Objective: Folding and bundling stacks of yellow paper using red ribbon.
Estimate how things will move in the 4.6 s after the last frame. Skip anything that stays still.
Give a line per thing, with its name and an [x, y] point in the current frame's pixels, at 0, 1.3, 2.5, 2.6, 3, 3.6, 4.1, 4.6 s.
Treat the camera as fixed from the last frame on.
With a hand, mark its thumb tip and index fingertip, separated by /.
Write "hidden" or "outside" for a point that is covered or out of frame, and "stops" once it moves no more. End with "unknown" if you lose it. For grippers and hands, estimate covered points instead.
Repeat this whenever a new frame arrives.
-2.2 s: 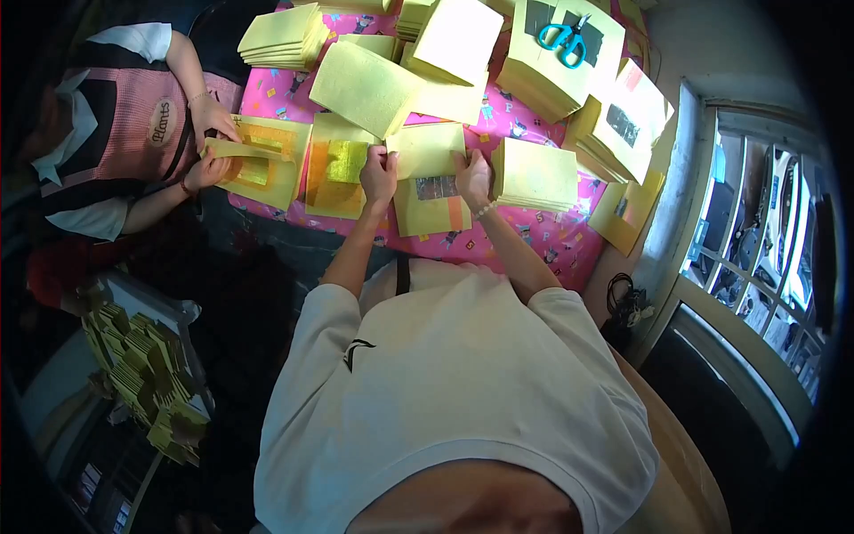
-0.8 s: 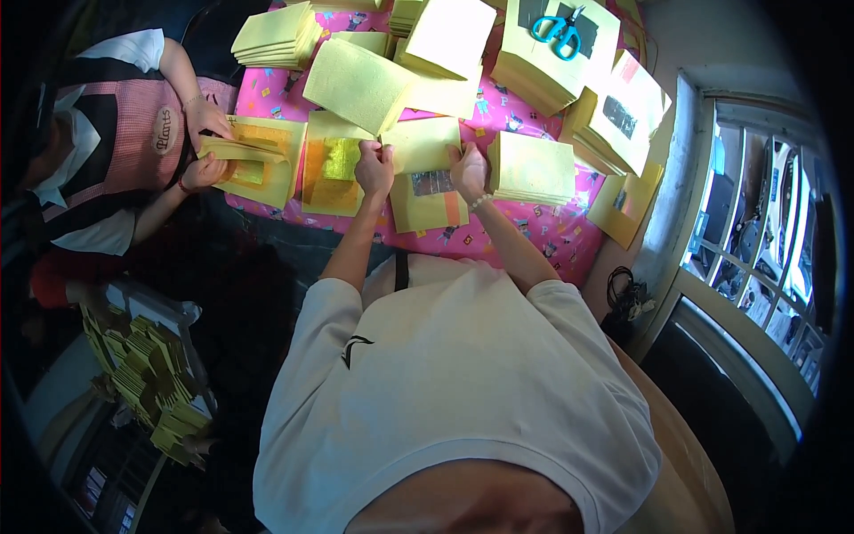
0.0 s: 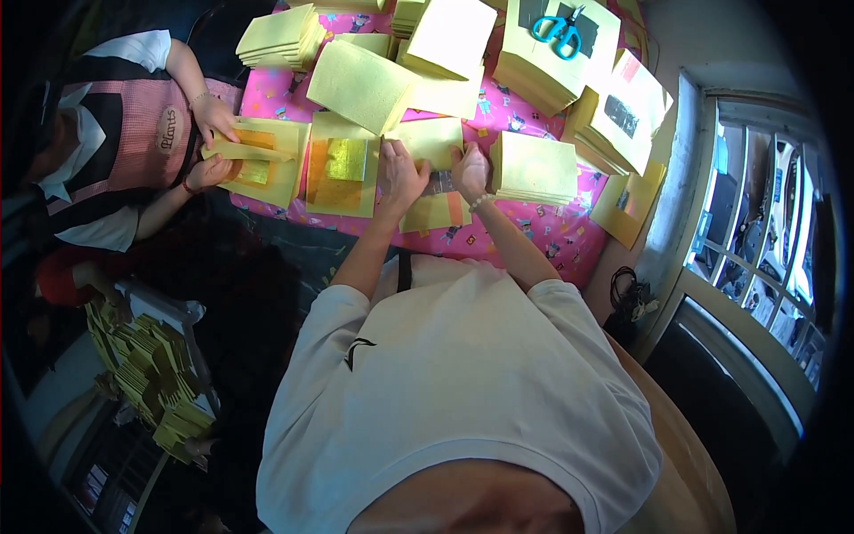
folded yellow paper: [424, 143] [424, 144] [424, 147] [423, 147] [423, 146] [423, 160] [533, 148] [531, 159]
left hand: [423, 159]/[402, 146] [424, 166]/[400, 146] [403, 173]/[394, 158] [400, 175]/[394, 159] [399, 174]/[393, 158] [392, 175]/[395, 165] [498, 160]/[496, 154] [502, 170]/[492, 161]
right hand: [453, 146]/[464, 151] [438, 169]/[445, 166] [429, 171]/[434, 166] [428, 172]/[434, 167] [421, 176]/[429, 161] [428, 191]/[433, 176] [562, 173]/[573, 166] [557, 184]/[571, 178]

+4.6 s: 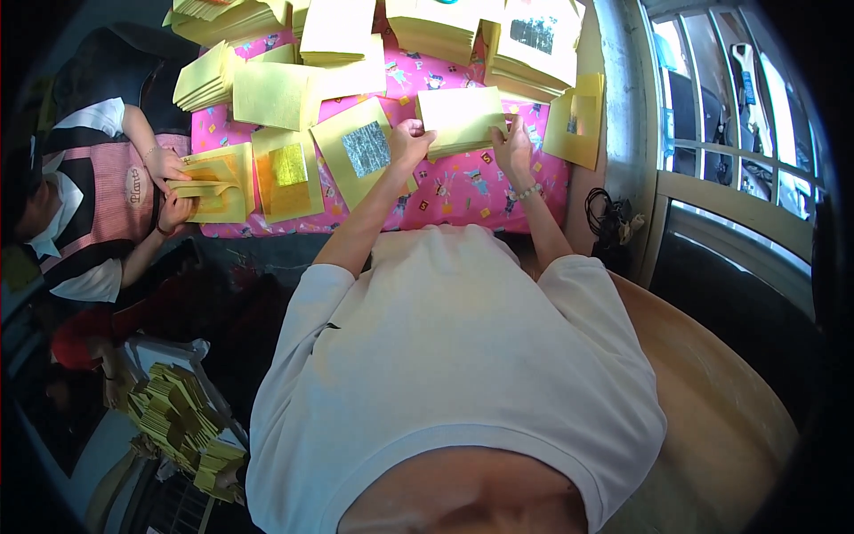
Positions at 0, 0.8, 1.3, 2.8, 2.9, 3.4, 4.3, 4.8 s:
left hand: [436, 131]/[425, 126] [438, 128]/[434, 136] [385, 167]/[378, 159] [390, 195]/[387, 186] [389, 196]/[387, 187] [394, 196]/[390, 187] [398, 186]/[398, 179] [433, 113]/[438, 118]
right hand: [495, 128]/[508, 118] [498, 123]/[495, 127] [502, 109]/[510, 101] [459, 148]/[462, 116] [460, 148]/[462, 117] [457, 150]/[462, 117] [462, 140]/[465, 115] [463, 129]/[460, 117]

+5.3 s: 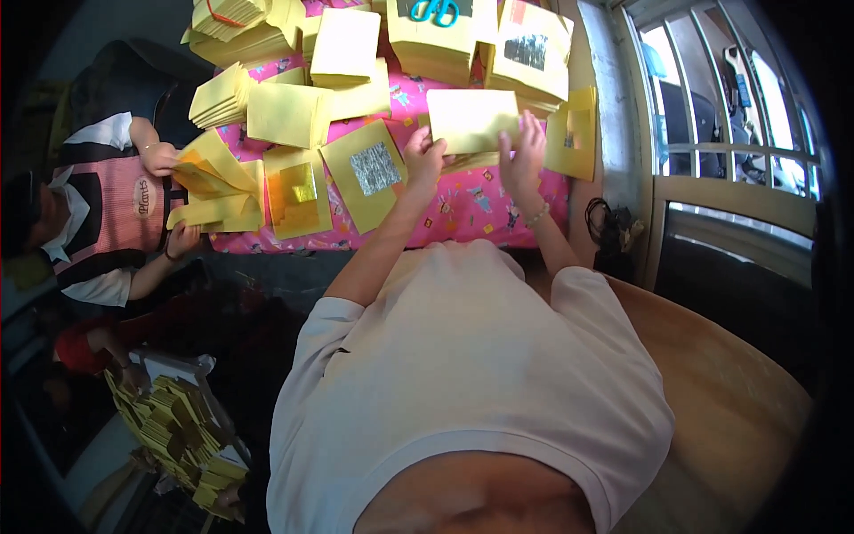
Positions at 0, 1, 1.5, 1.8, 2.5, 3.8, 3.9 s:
folded yellow paper: [472, 120] [495, 210] stops
stack of folded yellow paper: [471, 159] [471, 159] [450, 140] [434, 158] stops
thick stack of folded yellow paper: [344, 47] [344, 47] [344, 47] [344, 47] [341, 46] [333, 40] [329, 38]
left hand: [445, 139]/[439, 124] [435, 169]/[431, 174] [432, 153]/[421, 156] [435, 154]/[399, 158] [337, 49]/[298, 40] [328, 43]/[312, 47] [325, 42]/[310, 45]
right hand: [496, 138]/[514, 117] [517, 148]/[525, 150] [477, 141]/[476, 152] [473, 157]/[474, 168] [375, 76]/[383, 60] [357, 72]/[368, 53] [357, 70]/[371, 50]

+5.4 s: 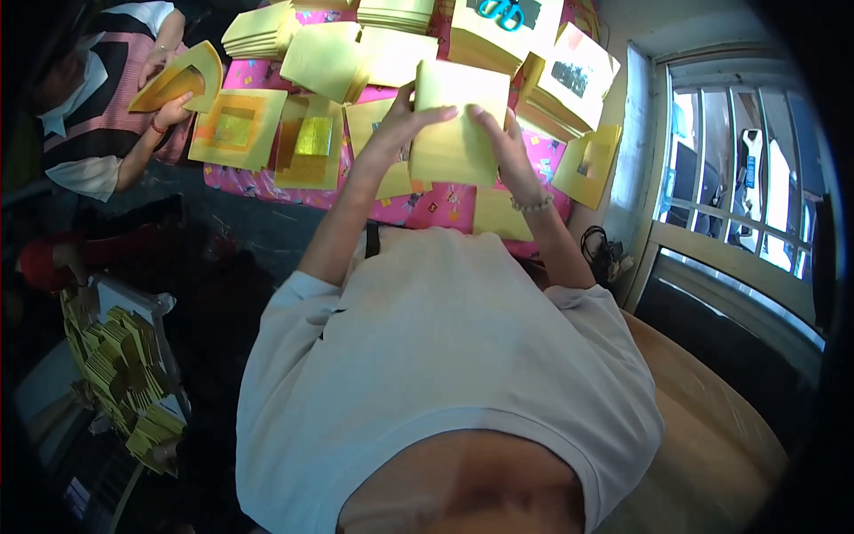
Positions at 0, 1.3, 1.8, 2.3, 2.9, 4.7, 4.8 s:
thick stack of folded yellow paper: [458, 123] [508, 155] [510, 143] [499, 123] [483, 130] [476, 141] [476, 141]
left hand: [452, 111]/[426, 84] [495, 95]/[499, 121] [494, 115]/[484, 110] [441, 148]/[439, 149] [473, 148]/[461, 144] [465, 138]/[469, 140] [463, 138]/[470, 140]
right hand: [476, 110]/[479, 100] [523, 147]/[506, 137] [529, 130]/[517, 123] [513, 104]/[507, 111] [494, 116]/[490, 123] [500, 125]/[481, 131] [498, 125]/[478, 132]

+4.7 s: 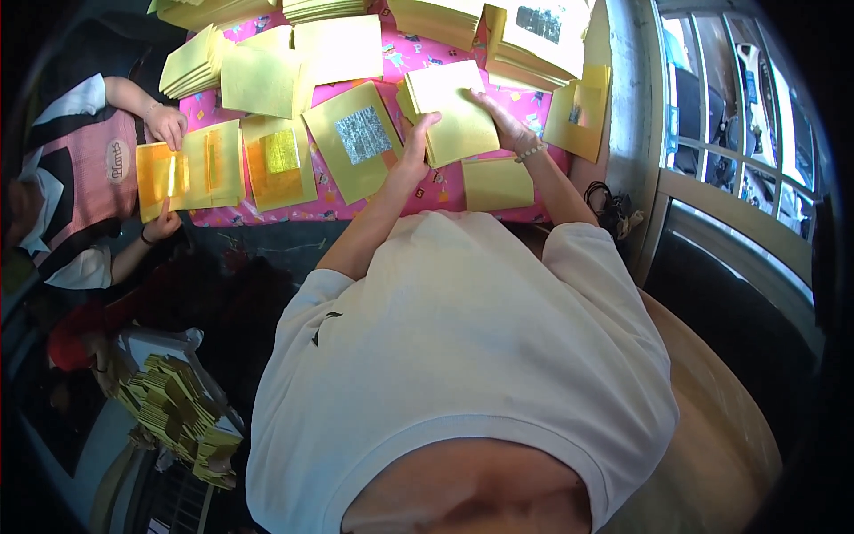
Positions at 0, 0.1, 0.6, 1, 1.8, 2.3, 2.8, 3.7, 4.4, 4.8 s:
thick stack of folded yellow paper: [451, 112] [451, 112] [450, 111] [458, 114] [448, 118] [441, 109] [433, 113] [422, 118] stops
left hand: [437, 114]/[444, 113] [435, 115]/[445, 112] [431, 113]/[442, 114] [426, 98]/[423, 99] [419, 85]/[431, 88] [403, 54]/[392, 55] [432, 38]/[420, 57] [431, 64]/[428, 85] [424, 63]/[423, 82] [419, 62]/[419, 82]
right hand: [473, 91]/[455, 99] [470, 92]/[452, 101] [474, 91]/[452, 104] [469, 67]/[449, 80] [454, 67]/[433, 82] [520, 129]/[500, 129] [470, 150]/[452, 143] [463, 145]/[440, 127] [461, 148]/[432, 128] [461, 148]/[432, 129]

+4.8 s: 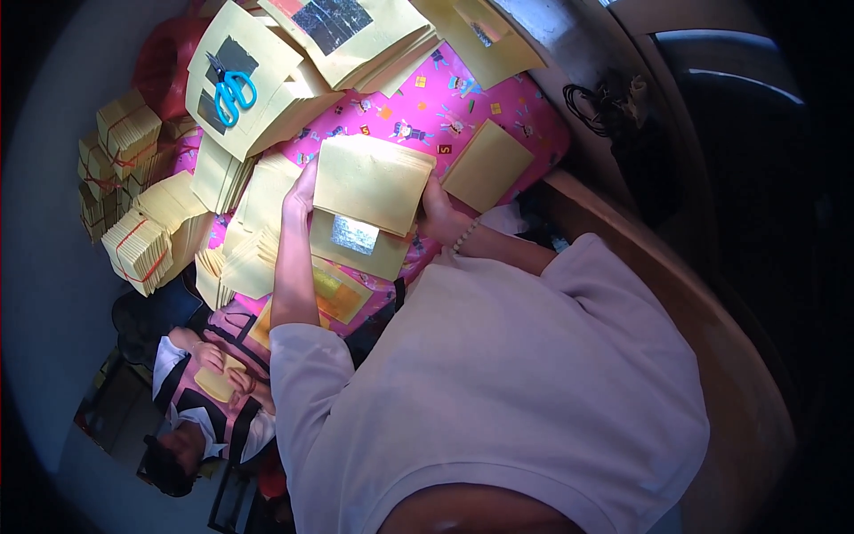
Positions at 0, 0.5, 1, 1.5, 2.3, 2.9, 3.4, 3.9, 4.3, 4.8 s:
stack of folded yellow paper: [372, 186] [373, 184] [373, 185] [372, 186] [373, 172] stops
thick stack of folded yellow paper: [372, 183] [373, 181] [373, 184] [372, 183] [374, 166] [374, 169] [376, 163] [379, 165] stops
left hand: [327, 145]/[348, 150] [324, 144]/[345, 147] [325, 146]/[345, 148] [323, 146]/[343, 148] [362, 209]/[379, 191] [361, 187]/[377, 164] [361, 186]/[376, 164] [328, 180]/[341, 155] stops
right hand: [430, 166]/[394, 174] [435, 161]/[400, 171] [430, 162]/[397, 173] [432, 162]/[399, 173] [399, 128]/[409, 155] [395, 129]/[393, 154] [390, 126]/[395, 153] [343, 119]/[349, 149] stops

